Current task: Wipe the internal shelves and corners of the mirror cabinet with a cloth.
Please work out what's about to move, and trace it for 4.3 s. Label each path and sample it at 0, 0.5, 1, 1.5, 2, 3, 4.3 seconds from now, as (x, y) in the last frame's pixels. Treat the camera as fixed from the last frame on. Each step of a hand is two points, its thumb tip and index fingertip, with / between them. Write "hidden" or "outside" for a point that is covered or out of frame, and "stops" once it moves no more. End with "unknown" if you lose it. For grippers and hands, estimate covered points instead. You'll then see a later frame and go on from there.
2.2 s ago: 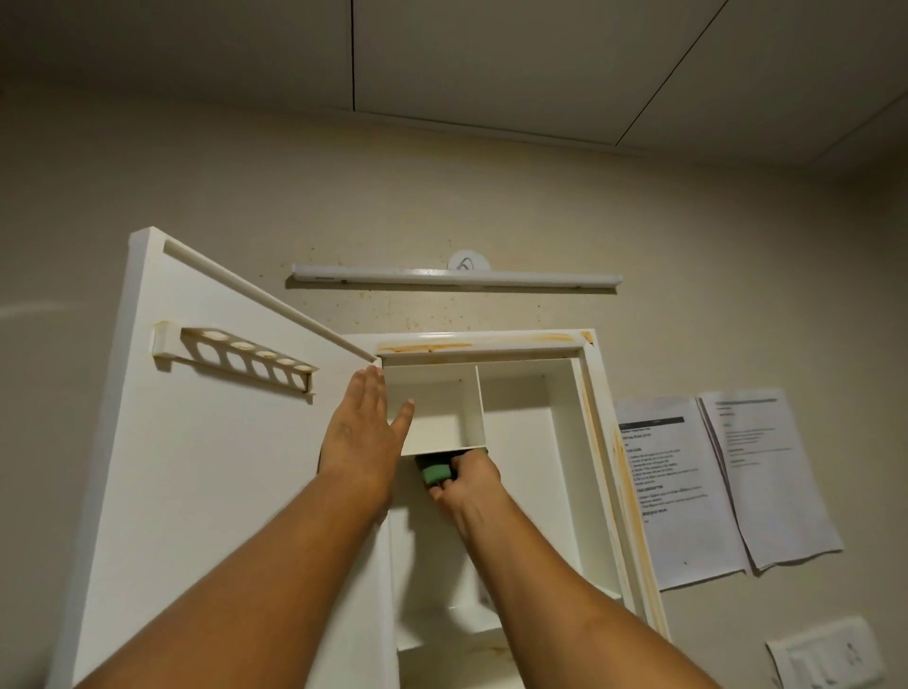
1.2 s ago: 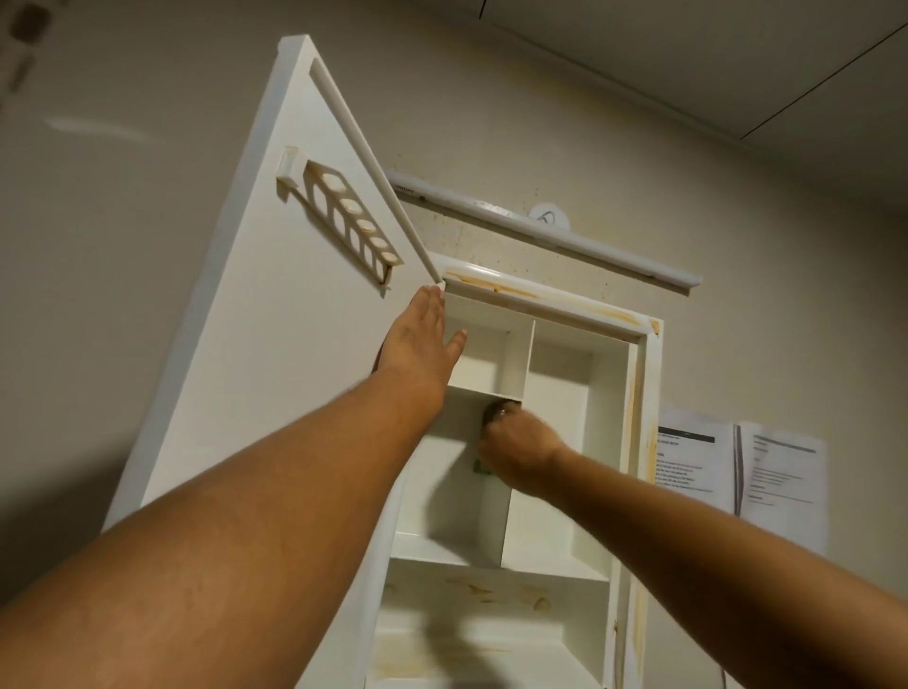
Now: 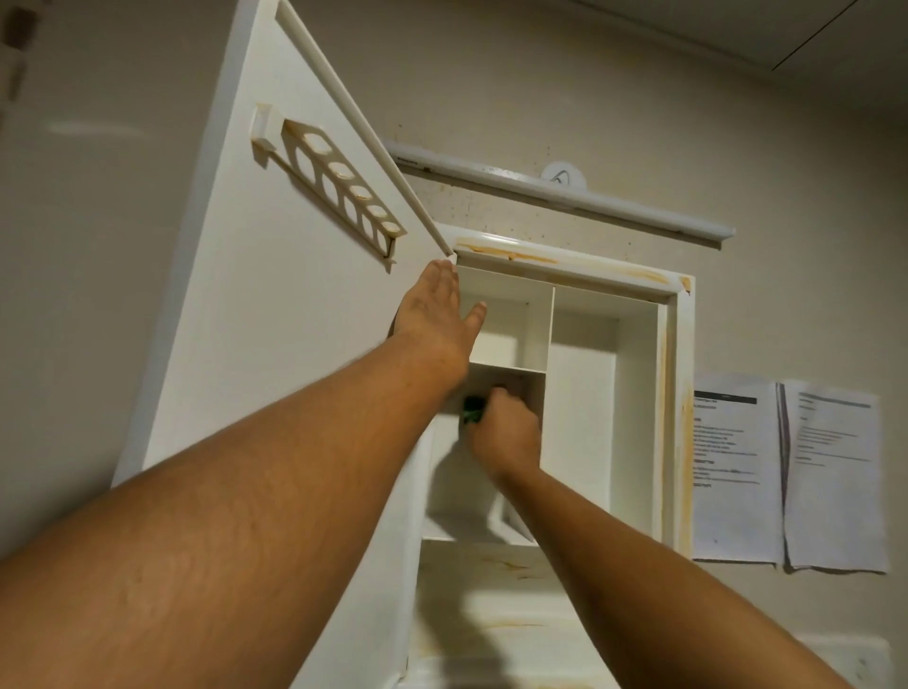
green cleaning cloth: (472, 412) (437, 477) (433, 473) (430, 509) (455, 521) (427, 530) (565, 415)
left hand: (430, 372)/(482, 291) (423, 369)/(482, 291) (414, 379)/(479, 291) (414, 383)/(479, 291) (417, 386)/(479, 290) (440, 436)/(468, 414) (450, 460)/(474, 437)
right hand: (477, 413)/(482, 406) (436, 476)/(422, 466) (443, 499)/(432, 482) (440, 512)/(445, 514) (474, 509)/(476, 509) (440, 552)/(434, 537) (582, 405)/(578, 392)

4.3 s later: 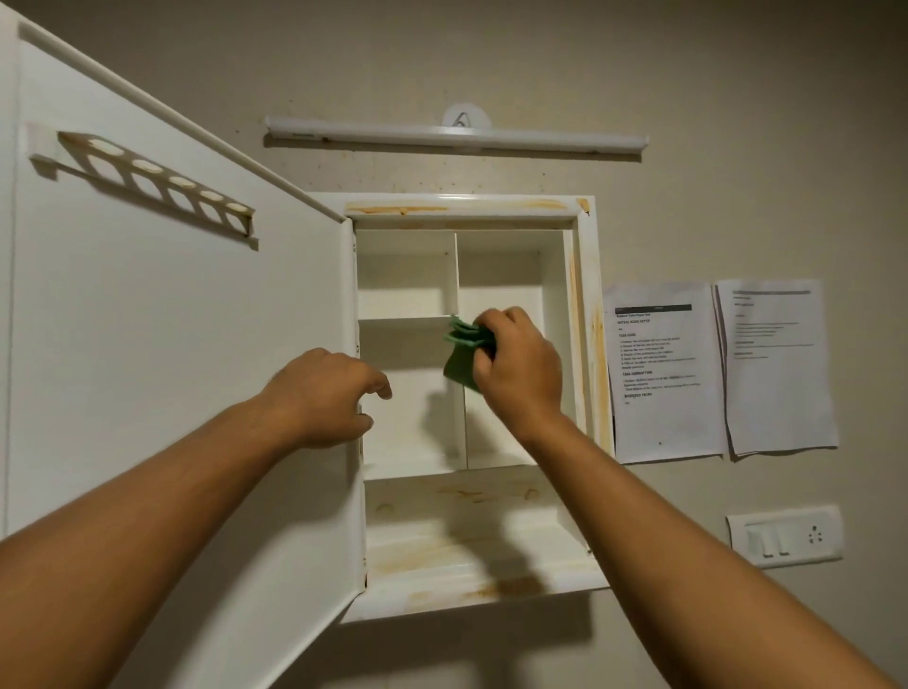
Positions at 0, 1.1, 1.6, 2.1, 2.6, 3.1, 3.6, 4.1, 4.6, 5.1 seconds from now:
green cleaning cloth: (467, 351) (517, 465) (544, 505) (459, 483) (374, 498) (492, 495) (400, 493) (394, 530) (390, 519) (426, 491)
left hand: (367, 409)/(392, 386) (397, 428)/(408, 436) (396, 487)/(396, 454) (385, 474)/(428, 367) (388, 470)/(430, 360) (393, 472)/(437, 359) (385, 471)/(409, 350) stops
right hand: (481, 339)/(477, 328) (508, 488)/(506, 466) (543, 507)/(544, 502) (456, 484)/(467, 475) (380, 509)/(374, 496) (507, 503)/(497, 491) (403, 501)/(392, 480) (412, 536)/(408, 529) (403, 529)/(392, 522) (427, 505)/(406, 484)

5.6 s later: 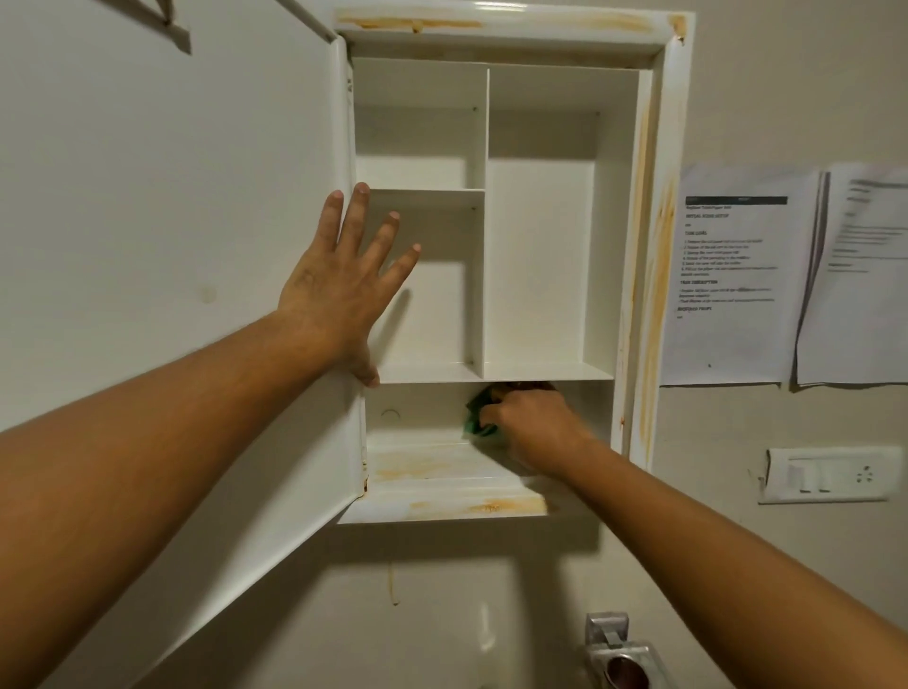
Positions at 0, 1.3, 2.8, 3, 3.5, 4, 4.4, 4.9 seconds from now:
green cleaning cloth: (482, 413) (540, 398) (534, 441) (537, 436) (535, 433) (533, 435) (548, 428) (543, 418)
right hand: (500, 426)/(485, 415) (558, 420)/(549, 403) (539, 455)/(556, 437) (535, 456)/(553, 438) (537, 451)/(542, 418) (536, 461)/(533, 428) (544, 450)/(556, 419) (549, 428)/(555, 410)

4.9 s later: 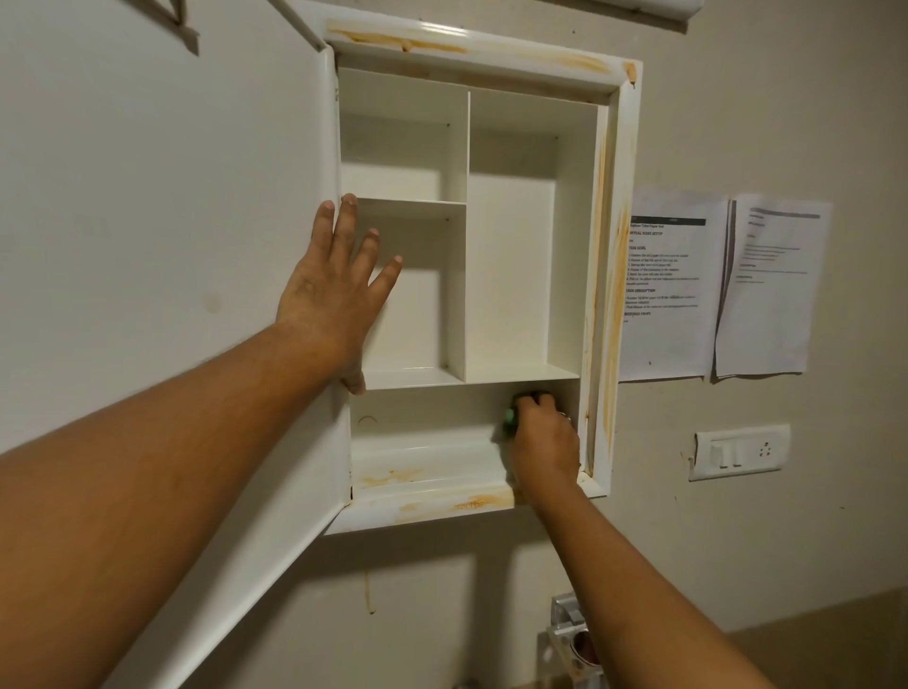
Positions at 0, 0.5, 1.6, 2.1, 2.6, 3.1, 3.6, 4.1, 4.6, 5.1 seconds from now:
green cleaning cloth: (512, 416) (409, 433) (412, 448) (389, 418) (355, 424) (446, 444) (354, 459) (444, 444) (357, 452) (463, 448)
right hand: (519, 425)/(523, 408) (419, 451)/(404, 419) (429, 447)/(420, 438) (403, 436)/(395, 420) (374, 440)/(363, 429) (455, 450)/(459, 447) (375, 468)/(364, 469) (450, 456)/(455, 452) (368, 469)/(370, 469) (473, 456)/(480, 456)

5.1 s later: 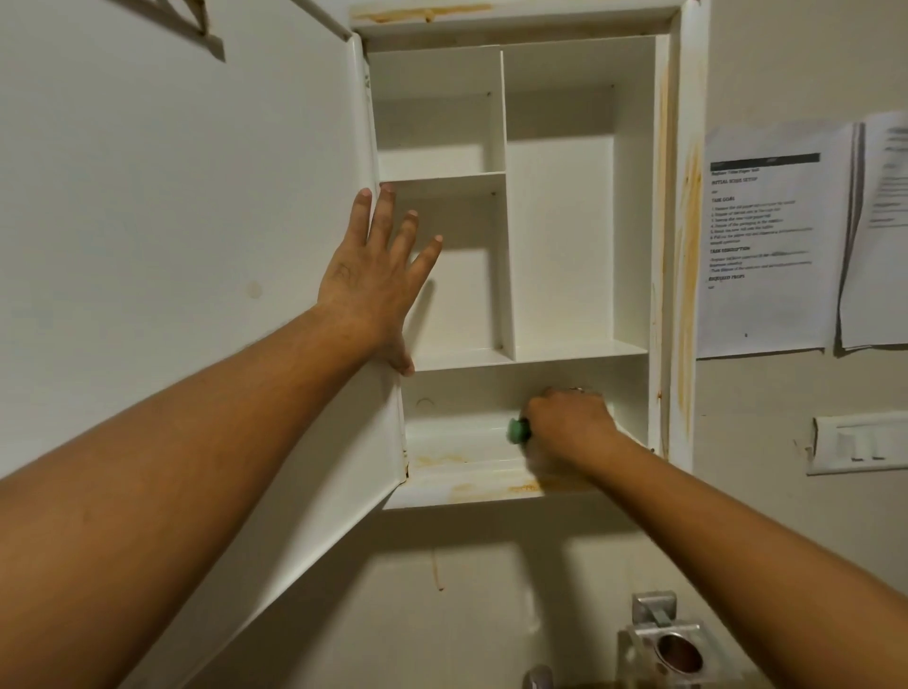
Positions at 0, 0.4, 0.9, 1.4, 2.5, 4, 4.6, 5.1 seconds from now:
green cleaning cloth: (519, 430) (435, 435) (492, 436) (530, 434) (553, 435) (578, 426) (581, 425) (573, 416)
left hand: (422, 361)/(441, 222) (421, 362)/(441, 223) (420, 365)/(441, 226) (417, 365)/(442, 227) (415, 363)/(442, 231) (473, 366)/(464, 225) (479, 366)/(468, 231) (488, 367)/(472, 235)
right hand: (530, 439)/(538, 439) (421, 460)/(411, 465) (490, 451)/(475, 446) (556, 450)/(534, 440) (567, 444)/(549, 444) (596, 423)/(593, 414) (589, 421)/(588, 404) (585, 414)/(567, 402)

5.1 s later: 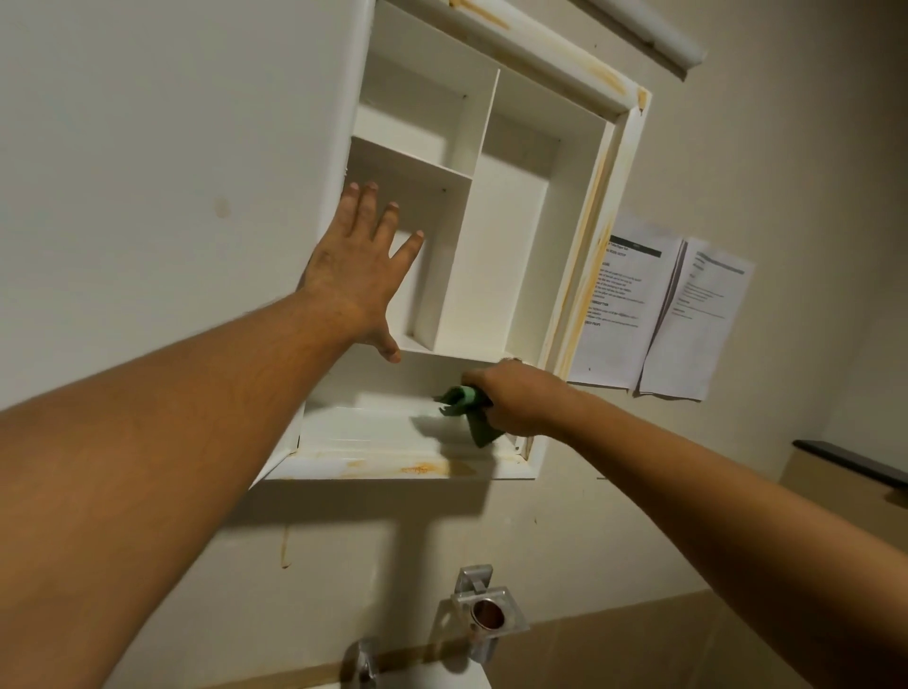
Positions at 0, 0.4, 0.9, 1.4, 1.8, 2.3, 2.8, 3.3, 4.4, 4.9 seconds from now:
green cleaning cloth: (470, 411) (511, 410) (501, 387) (492, 381) (509, 393) (497, 399) (465, 409) (484, 372) (466, 373) (452, 373)
left hand: (411, 352)/(426, 223) (422, 350)/(429, 223) (423, 348)/(430, 220) (421, 346)/(429, 221) (422, 346)/(427, 219) (420, 345)/(423, 220) (420, 347)/(422, 223) (381, 345)/(415, 218) (377, 337)/(410, 195) (349, 332)/(404, 199)
right hand: (481, 410)/(466, 397) (521, 448)/(507, 421) (482, 432)/(496, 416) (493, 415)/(496, 405) (528, 419)/(527, 406) (497, 427)/(507, 429) (480, 415)/(460, 412) (490, 371)/(495, 354) (462, 379)/(473, 355) (445, 389)/(460, 359)

